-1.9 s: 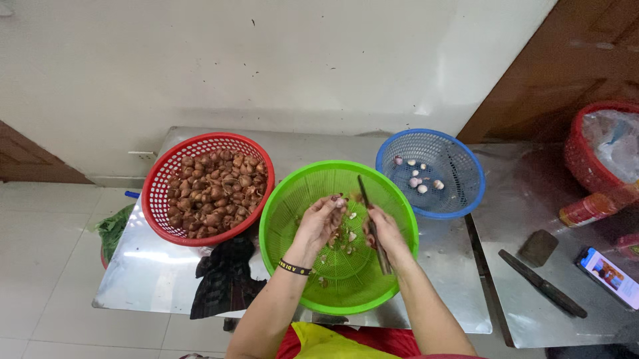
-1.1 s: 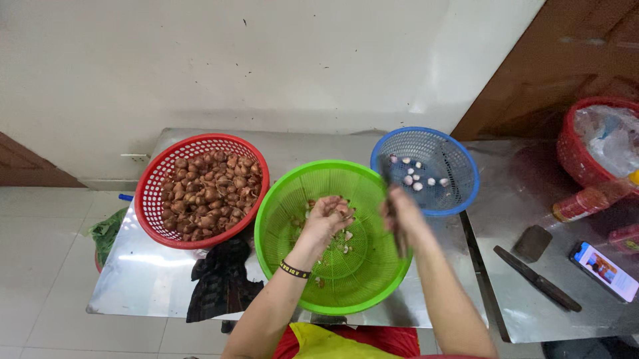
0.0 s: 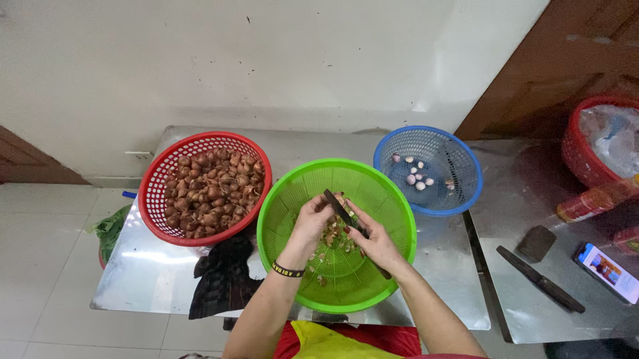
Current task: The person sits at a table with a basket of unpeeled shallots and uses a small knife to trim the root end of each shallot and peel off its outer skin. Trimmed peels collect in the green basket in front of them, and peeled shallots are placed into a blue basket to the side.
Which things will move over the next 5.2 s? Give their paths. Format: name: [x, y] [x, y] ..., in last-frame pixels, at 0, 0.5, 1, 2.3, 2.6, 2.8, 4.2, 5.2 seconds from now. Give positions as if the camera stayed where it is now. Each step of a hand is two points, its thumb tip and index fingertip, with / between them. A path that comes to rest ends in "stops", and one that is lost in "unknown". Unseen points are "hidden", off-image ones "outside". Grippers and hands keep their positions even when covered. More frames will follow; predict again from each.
left hand: [335, 204]/[339, 197] [338, 203]/[338, 196] [332, 200]/[340, 192] [329, 209]/[339, 211] [333, 210]/[341, 206] [333, 209]/[342, 205] [335, 212]/[327, 198] [335, 214]/[332, 196]
right hand: [348, 231]/[349, 201] [349, 218]/[348, 202] [359, 214]/[347, 211] [355, 226]/[345, 210] [360, 217]/[348, 210] [353, 227]/[347, 208] [348, 231]/[343, 207] [361, 212]/[363, 239]

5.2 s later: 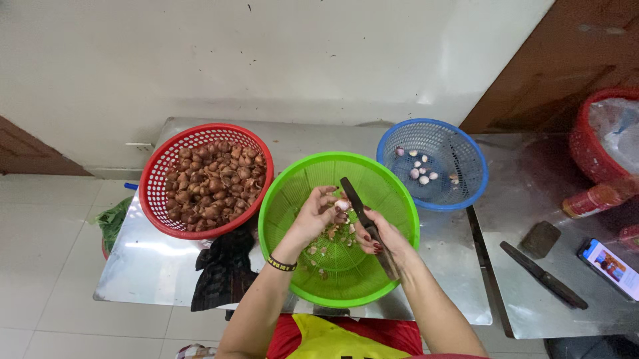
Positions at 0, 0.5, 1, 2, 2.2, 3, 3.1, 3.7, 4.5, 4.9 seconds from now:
dark paring knife: [367, 224] [367, 225] [372, 219] [364, 226] [365, 233] [361, 228] [361, 228] [355, 229] [362, 225] [352, 229]
left hand: [337, 208]/[334, 189] [339, 210]/[341, 192] [334, 201]/[339, 192] [335, 203]/[340, 198] [336, 205]/[340, 197] [336, 207]/[339, 197] [334, 206]/[338, 195] [335, 205]/[338, 199] [331, 201]/[335, 194] [328, 197]/[328, 194]
right hand: [363, 206]/[365, 233] [367, 209]/[357, 220] [372, 203]/[359, 197] [361, 212]/[348, 197] [354, 221]/[349, 198] [354, 214]/[345, 197] [356, 213]/[345, 197] [347, 223]/[343, 199] [358, 212]/[348, 196] [346, 222]/[344, 197]

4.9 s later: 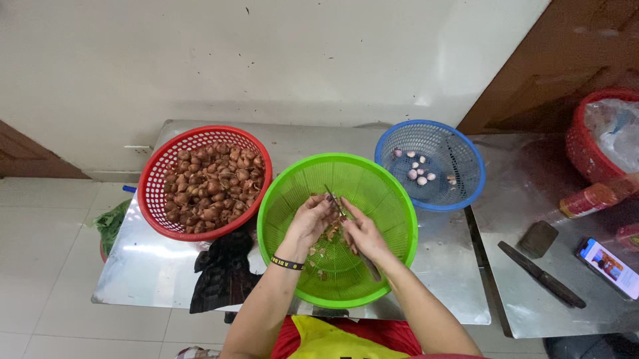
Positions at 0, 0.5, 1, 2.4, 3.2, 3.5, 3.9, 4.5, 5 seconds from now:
dark paring knife: [350, 230] [360, 226] [392, 215] [363, 222] [347, 222] [346, 220] [346, 220] [349, 225] [347, 216]
purple shallot: [330, 202] [335, 204] [376, 186] [430, 161] stops
brown unpeeled shallot: hidden hidden hidden [336, 187] [329, 195] stops
left hand: [327, 199]/[327, 195] [334, 203]/[332, 200] [324, 188]/[313, 180] [335, 186]/[341, 182] [320, 192]/[337, 191] [324, 193]/[332, 187] [323, 192]/[332, 194] [330, 193]/[328, 185] [331, 194]/[331, 183]
right hand: [344, 223]/[343, 198] [354, 213]/[360, 190] [377, 189]/[376, 187] [356, 214]/[350, 186] [339, 223]/[339, 192] [338, 212]/[336, 190] [339, 213]/[336, 195] [344, 215]/[343, 188] [341, 210]/[343, 187]

